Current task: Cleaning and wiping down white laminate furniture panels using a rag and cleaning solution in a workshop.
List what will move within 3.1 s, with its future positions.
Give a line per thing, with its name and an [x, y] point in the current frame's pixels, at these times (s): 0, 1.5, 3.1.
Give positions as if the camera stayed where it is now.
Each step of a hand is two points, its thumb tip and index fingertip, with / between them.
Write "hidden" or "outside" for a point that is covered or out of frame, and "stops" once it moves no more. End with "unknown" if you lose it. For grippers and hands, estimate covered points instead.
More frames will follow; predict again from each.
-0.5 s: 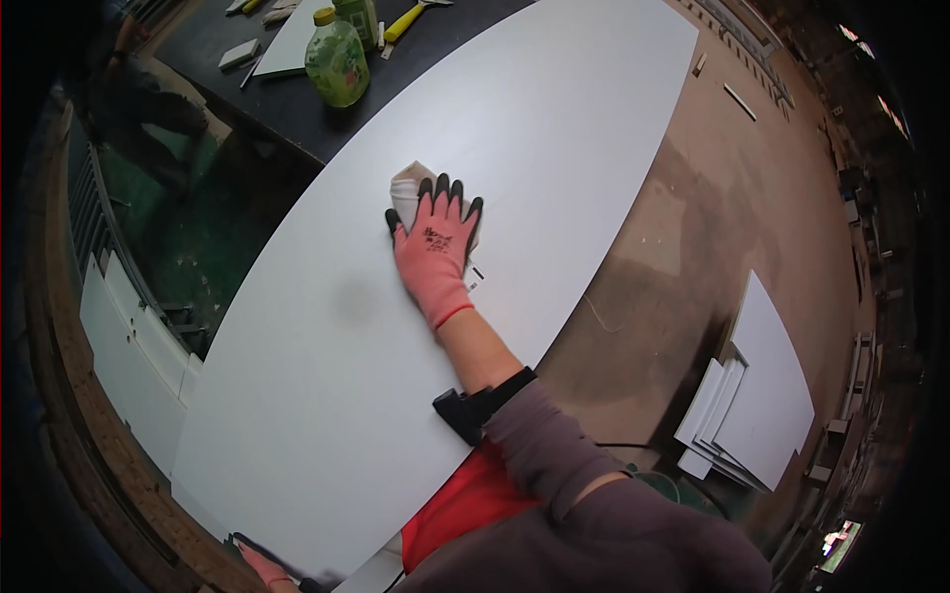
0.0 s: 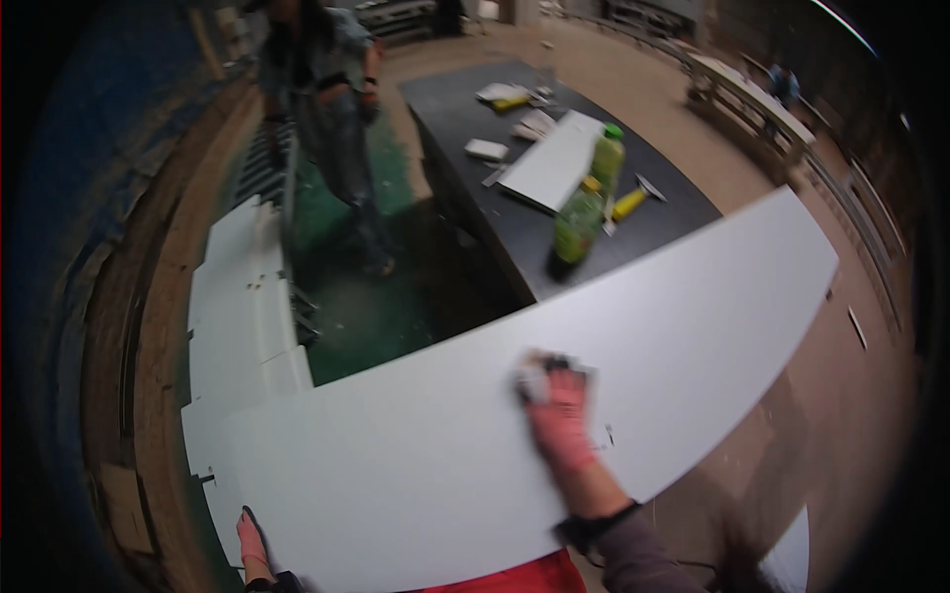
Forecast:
white cleaning rag: [536, 378] [348, 526] [295, 579]
left hand: [240, 510]/[246, 510] outside/[331, 592] [294, 574]/[295, 554]
right hand: [525, 388]/[548, 361] [370, 535]/[339, 511] [293, 578]/[294, 579]

